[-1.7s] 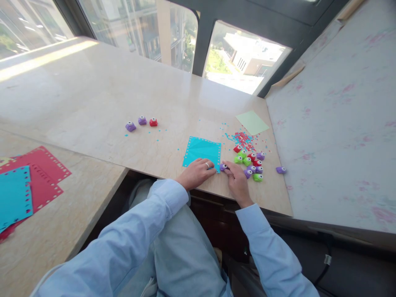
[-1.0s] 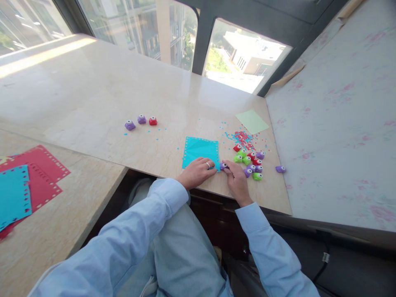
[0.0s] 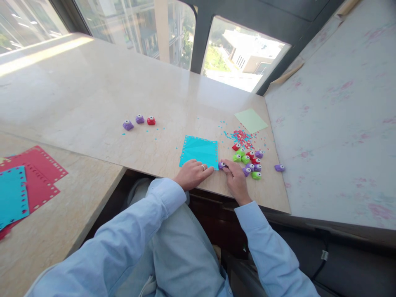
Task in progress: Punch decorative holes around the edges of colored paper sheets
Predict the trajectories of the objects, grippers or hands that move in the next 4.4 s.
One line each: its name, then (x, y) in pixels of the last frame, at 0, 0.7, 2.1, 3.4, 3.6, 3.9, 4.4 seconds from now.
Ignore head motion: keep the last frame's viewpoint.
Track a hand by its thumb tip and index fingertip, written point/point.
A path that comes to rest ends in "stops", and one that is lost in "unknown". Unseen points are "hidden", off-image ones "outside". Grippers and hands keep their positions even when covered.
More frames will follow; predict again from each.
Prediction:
left hand: (208, 171)/(209, 170) (212, 164)/(212, 164) (214, 166)/(215, 167) (221, 173)/(220, 168) (211, 165)/(212, 159) (208, 164)/(208, 154) (207, 166)/(209, 156)

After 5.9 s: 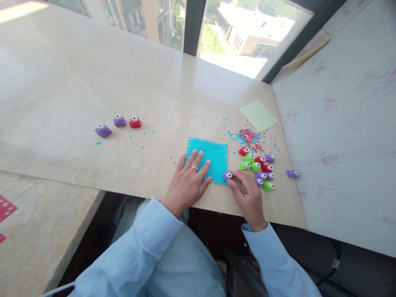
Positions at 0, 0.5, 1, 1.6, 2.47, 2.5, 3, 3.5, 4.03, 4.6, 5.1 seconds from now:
purple craft punch: (227, 176) (227, 176) (227, 176) (227, 176) (233, 177) (234, 175) (238, 175) (242, 174) stops
purple craft punch: (103, 130) (103, 130) (103, 130) (103, 130) (103, 130) (103, 130) (103, 130) (103, 130) (103, 131) (168, 176) (176, 174)
left hand: (211, 178)/(210, 162) (211, 179)/(208, 163) (211, 179)/(209, 163) (211, 179)/(209, 163) (207, 182)/(204, 167) (207, 182)/(204, 167) (188, 176)/(192, 161) (104, 151)/(100, 137) (103, 138)/(104, 127) (163, 183)/(170, 170) (171, 180)/(177, 171)
right hand: (231, 181)/(230, 172) (237, 176)/(238, 175) (227, 173)/(234, 175) (226, 173)/(232, 174) (236, 181)/(236, 178) (238, 180)/(238, 176) (229, 182)/(232, 170) (228, 190)/(223, 182) (227, 191)/(223, 183) (227, 191)/(222, 184) (215, 194)/(213, 183)

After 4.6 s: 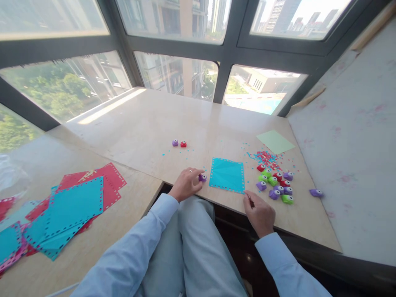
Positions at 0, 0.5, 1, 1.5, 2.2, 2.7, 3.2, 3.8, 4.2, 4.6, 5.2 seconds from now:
left hand: (199, 181)/(204, 173) (204, 181)/(209, 175) (205, 180)/(208, 174) (205, 179)/(207, 173) (206, 178)/(207, 172) (206, 178)/(207, 172) (206, 178)/(207, 172) (206, 178)/(208, 172) (206, 178)/(207, 172) (205, 178)/(208, 172) (208, 180)/(210, 176)
right hand: (248, 195)/(244, 192) (237, 194)/(235, 186) (220, 186)/(218, 182) (223, 186)/(221, 185) (222, 187)/(218, 186) (222, 187)/(218, 185) (222, 185)/(218, 183) (222, 185)/(218, 183) stops

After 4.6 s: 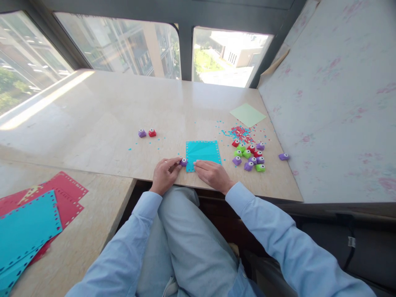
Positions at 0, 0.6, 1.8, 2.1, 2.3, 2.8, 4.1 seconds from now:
left hand: (180, 166)/(182, 159) (183, 168)/(185, 163) (184, 166)/(185, 162) (184, 165)/(185, 162) (184, 165)/(184, 162) (184, 165)/(183, 160) (187, 161)/(176, 164)
right hand: (197, 171)/(192, 170) (196, 170)/(191, 168) (197, 171)/(188, 169) (197, 170)/(188, 168) (197, 171)/(188, 168) (198, 171)/(188, 168) (233, 179)/(227, 176)

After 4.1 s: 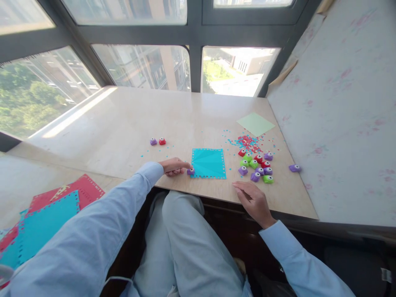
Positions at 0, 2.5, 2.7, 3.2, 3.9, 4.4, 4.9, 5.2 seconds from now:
purple craft punch: (191, 172) (190, 170) (189, 170) (189, 170) (186, 166) (220, 184) (238, 177) (237, 175)
left hand: (193, 169)/(182, 172) (192, 167)/(184, 165) (191, 168)/(186, 165) (184, 170)/(184, 168) (188, 172)/(189, 167) (221, 188)/(220, 184) (221, 180)/(226, 170) (224, 176)/(222, 172)
right hand: (238, 189)/(232, 186) (236, 190)/(230, 187) (236, 190)/(229, 187) (236, 190)/(230, 187) (234, 190)/(230, 188) (221, 190)/(220, 181) (235, 178)/(237, 173) (238, 177)/(235, 172)

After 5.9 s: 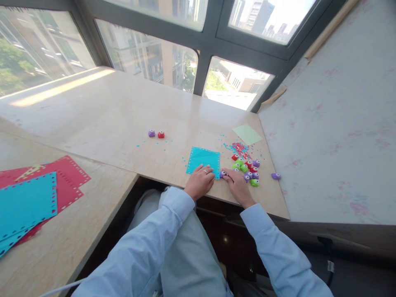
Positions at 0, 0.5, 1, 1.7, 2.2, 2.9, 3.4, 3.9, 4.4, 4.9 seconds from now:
left hand: (215, 178)/(215, 179) (214, 181)/(215, 180) (216, 181)/(215, 180) (214, 178)/(214, 179) (215, 178)/(214, 179) (214, 180)/(214, 182) (215, 184)/(216, 185) (214, 183)/(220, 175) (214, 182)/(218, 170) (213, 185)/(217, 173)

